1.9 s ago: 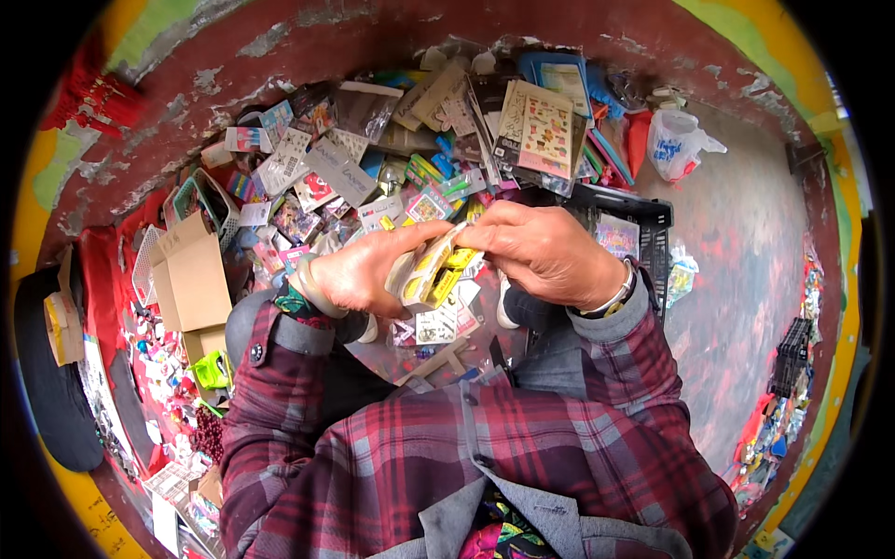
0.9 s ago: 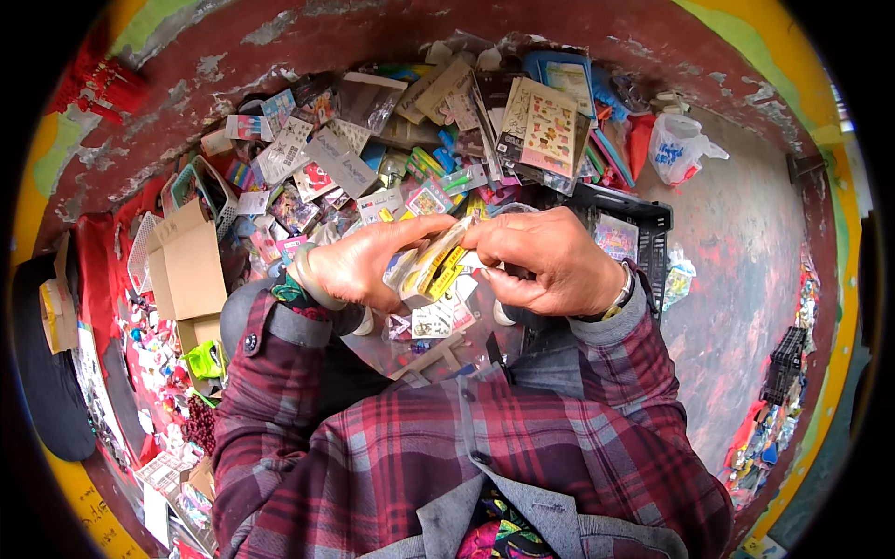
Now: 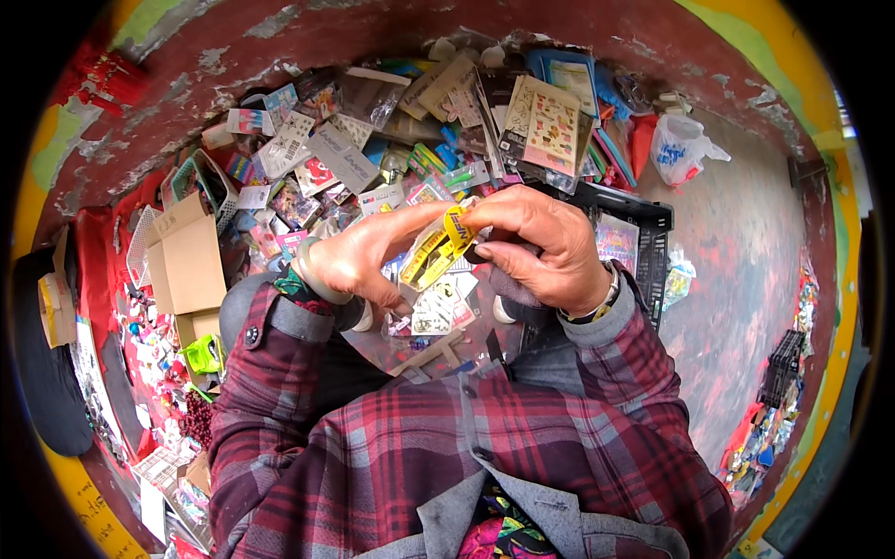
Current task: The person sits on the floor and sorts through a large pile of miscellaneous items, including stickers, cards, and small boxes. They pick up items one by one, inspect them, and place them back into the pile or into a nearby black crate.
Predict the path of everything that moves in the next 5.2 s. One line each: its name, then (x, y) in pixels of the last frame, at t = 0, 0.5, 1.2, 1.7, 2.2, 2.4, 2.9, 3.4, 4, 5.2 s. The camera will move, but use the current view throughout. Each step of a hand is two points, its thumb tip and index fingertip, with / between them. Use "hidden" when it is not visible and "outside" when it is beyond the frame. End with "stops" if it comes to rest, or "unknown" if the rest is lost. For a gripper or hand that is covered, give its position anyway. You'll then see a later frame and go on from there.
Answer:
white and yellow carton: (434, 252) (446, 274) (450, 275) (442, 261) (439, 269) (449, 280) (454, 240) (416, 221) (375, 176) (432, 141)
grey-mauve wiping cloth: (513, 286) (525, 301) (539, 326) (530, 299) (520, 271) (516, 261) (517, 284) (505, 274) (491, 271) (495, 251)
left hand: (398, 312)/(458, 209) (413, 322)/(474, 227) (431, 314)/(472, 225) (409, 311)/(464, 216) (402, 310)/(464, 220) (401, 328)/(473, 241) (458, 281)/(478, 237) (409, 203)/(418, 184) (318, 141)/(334, 128) (368, 192)/(377, 130)
right hand: (484, 250)/(472, 219) (496, 267)/(491, 247) (502, 279)/(486, 266) (480, 267)/(472, 239) (481, 270)/(469, 239) (478, 279)/(464, 221) (483, 253)/(469, 229) (454, 247)/(444, 209) (439, 242)/(434, 235) (470, 176)/(448, 157)

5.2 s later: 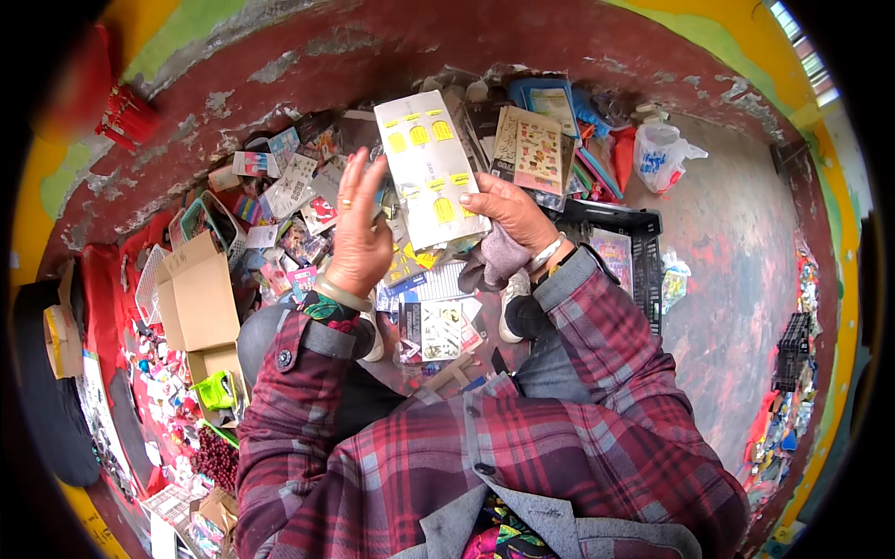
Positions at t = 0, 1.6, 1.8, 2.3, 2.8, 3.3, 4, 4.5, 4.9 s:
white and yellow carton: (431, 169) (441, 241) (424, 235) stops
grey-mauve wiping cloth: (494, 260) (489, 288) (486, 277) (496, 347) (499, 319) (501, 294) (533, 243) (544, 244) (536, 261)
grey fabric in clear packet: (369, 134) (369, 134) (369, 134) (369, 134) (371, 139) (398, 161) (461, 186) (490, 189) (473, 230)
black and white tattoo sheet: (353, 168) (353, 168) (353, 168) (353, 168) (349, 170) (355, 182) (381, 149) (264, 164) (206, 180)
left hand: (378, 218)/(384, 160) (366, 199)/(379, 194) (350, 195)/(364, 190) (369, 185)/(378, 191) (360, 168)/(366, 169) (378, 199)/(375, 189) (370, 208)/(375, 203) (245, 203)/(244, 190) (195, 224)/(187, 207)
right hand: (466, 195)/(446, 182) (452, 258)/(462, 262) (456, 249)/(464, 243) (438, 315)/(436, 313) (456, 284)/(456, 281) (460, 256)/(457, 246) (498, 192)/(489, 167) (513, 193)/(508, 174) (492, 227)/(490, 221)

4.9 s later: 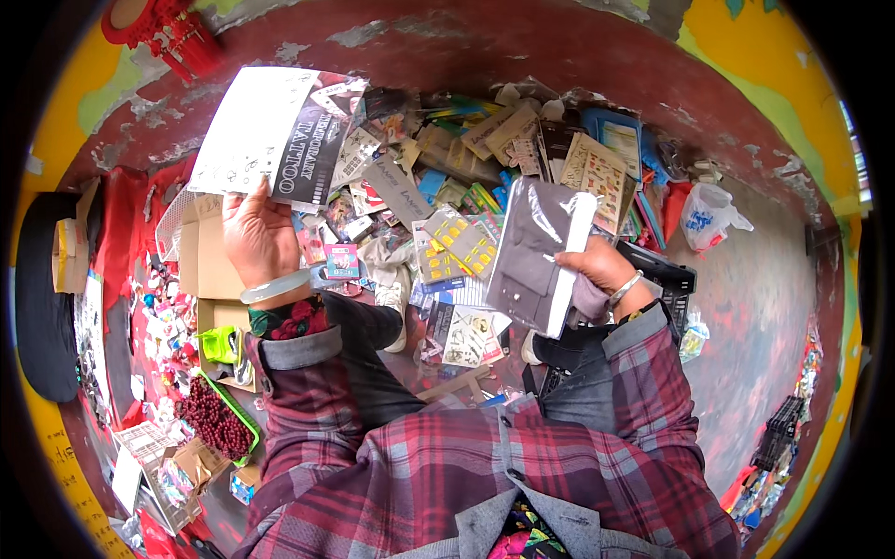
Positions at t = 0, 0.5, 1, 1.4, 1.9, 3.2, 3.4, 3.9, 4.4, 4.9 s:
grey-mauve wiping cloth: (589, 299) (542, 301) (536, 299) (541, 320) (520, 293) (559, 305) (564, 319) (563, 320) (562, 320) (541, 336)
grey fabric in clear packet: (540, 256) (477, 264) (484, 263) (498, 293) (471, 271) (478, 275) (479, 275) (479, 275) (479, 275) hidden
black and white tattoo sheet: (277, 134) (288, 138) (321, 138) (332, 132) (360, 130) (497, 248) (458, 241) (463, 242) (468, 216) (472, 205)
left hand: (256, 179)/(249, 157) (268, 179)/(258, 158) (296, 178)/(289, 153) (308, 179)/(301, 152) (333, 181)/(327, 151) (450, 252)/(451, 240) (427, 245)/(430, 234) (432, 242)/(431, 232) (458, 223)/(457, 227) (582, 215)/(559, 205)
right hand: (557, 256)/(554, 249) (501, 268)/(502, 267) (500, 268)/(509, 263) (505, 292)/(512, 286) (496, 256)/(504, 241) (531, 260)/(539, 262) (528, 284)/(544, 283) (512, 304)/(524, 303) (503, 344)/(511, 336) (497, 374)/(489, 373)

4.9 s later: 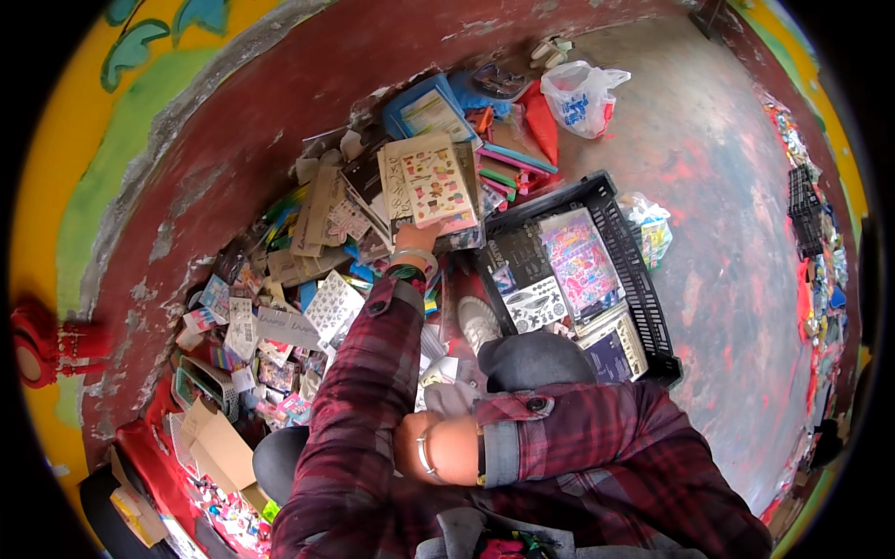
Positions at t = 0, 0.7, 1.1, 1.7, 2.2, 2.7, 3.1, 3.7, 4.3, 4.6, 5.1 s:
grey-mauve wiping cloth: (452, 398) (466, 388) (465, 388) (469, 385) (473, 385) (473, 382) (464, 390) (452, 382) (459, 377) (453, 373) (373, 364)
stack of wrapped sticker sheets: (399, 189) (404, 193) (401, 191) (404, 193) (403, 192) (405, 192) (354, 255) (341, 336) (320, 344) stops
colourful sticker pack with pink edge: (435, 183) (442, 188) (439, 181) (441, 183) (440, 179) (441, 182) (395, 247) (370, 329) (353, 337) (353, 336) (303, 344)
left hand: (438, 224)/(414, 230) (417, 230)/(385, 244) (414, 215)/(419, 222) (406, 224)/(408, 228) (418, 212)/(420, 213) (423, 225)/(421, 216) (374, 308)/(369, 288) (368, 380)/(367, 373) (382, 354)/(358, 363) (373, 349)/(364, 353) (306, 365)/(296, 330)
right hand: (424, 464)/(423, 462) (425, 473)/(429, 467) (419, 460)/(426, 454) (413, 455)/(425, 450) (419, 454)/(430, 446) (412, 461)/(431, 450) (420, 453)/(423, 446) (428, 440)/(427, 435) (428, 442)/(423, 428) (433, 435)/(423, 425) (358, 329)/(349, 323)

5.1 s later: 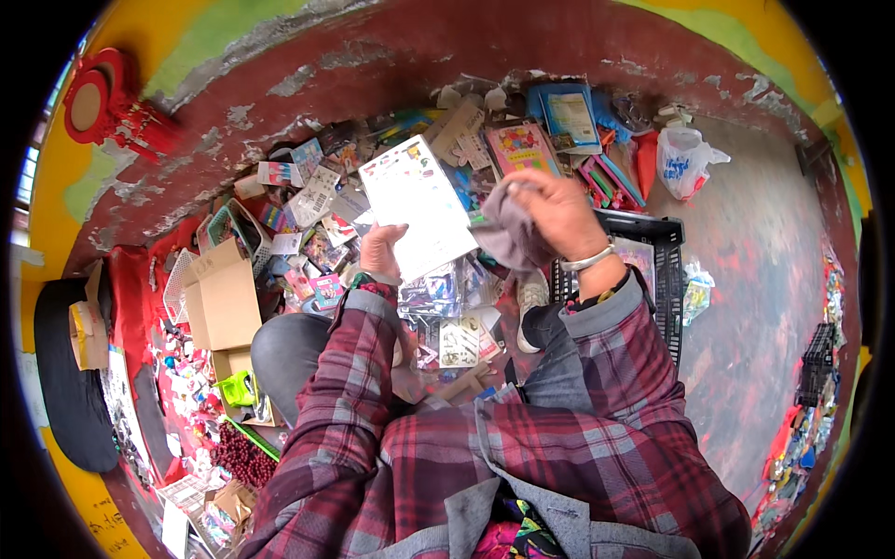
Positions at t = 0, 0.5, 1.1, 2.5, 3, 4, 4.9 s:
grey-mauve wiping cloth: (506, 231) (370, 234) (398, 199) (399, 176) (363, 234) (436, 149) (489, 131)
colourful sticker pack with pink edge: (417, 208) (386, 142) (439, 206) (420, 212) (377, 179) (432, 217) (433, 212)
left hand: (400, 232)/(404, 202) (332, 192)/(376, 159) (362, 189)/(428, 179) (393, 215)/(417, 187) (326, 179)/(366, 158) (392, 197)/(430, 186) (410, 232)/(420, 186)
right hand: (516, 194)/(505, 189) (371, 243)/(362, 182) (411, 202)/(394, 171) (424, 182)/(416, 145) (386, 238)/(370, 201) (437, 165)/(439, 125) (491, 135)/(482, 122)

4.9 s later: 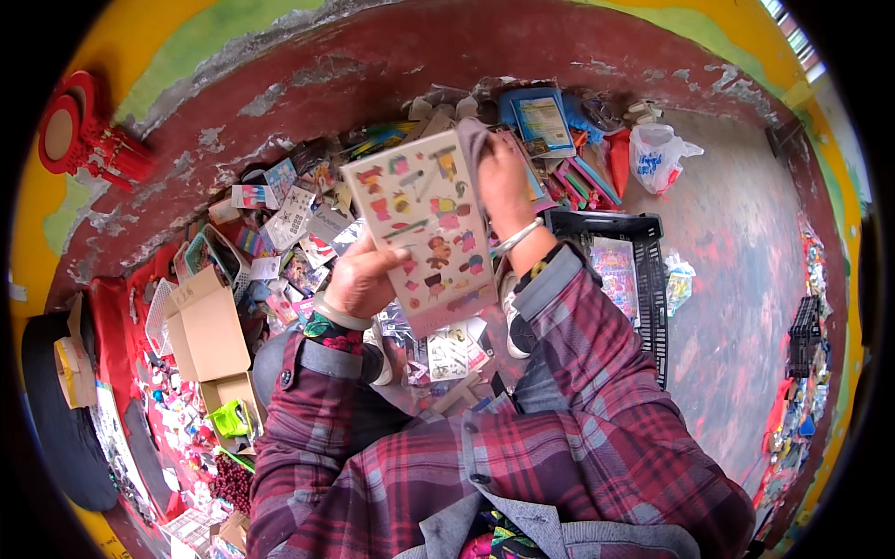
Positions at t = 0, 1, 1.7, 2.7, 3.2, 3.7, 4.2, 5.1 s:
grey-mauve wiping cloth: (473, 144) (355, 255) (358, 259) (425, 158) (448, 155) (484, 145) (431, 173) (427, 182)
colourful sticker pack with pink edge: (424, 231) (377, 220) (409, 233) (439, 268) (441, 260) (429, 246) (441, 273) (437, 269)
left hand: (402, 253)/(408, 205) (305, 211)/(369, 192) (344, 214)/(384, 193) (414, 268)/(430, 210) (414, 273)/(435, 216) (403, 253)/(417, 204) (421, 277)/(434, 218) (416, 273)/(435, 221)
right hand: (476, 149)/(465, 135) (372, 272)/(351, 229) (373, 266)/(353, 225) (447, 171)/(434, 136) (473, 160)/(461, 131) (503, 140)/(492, 123) (449, 183)/(439, 164) (441, 189)/(432, 170)

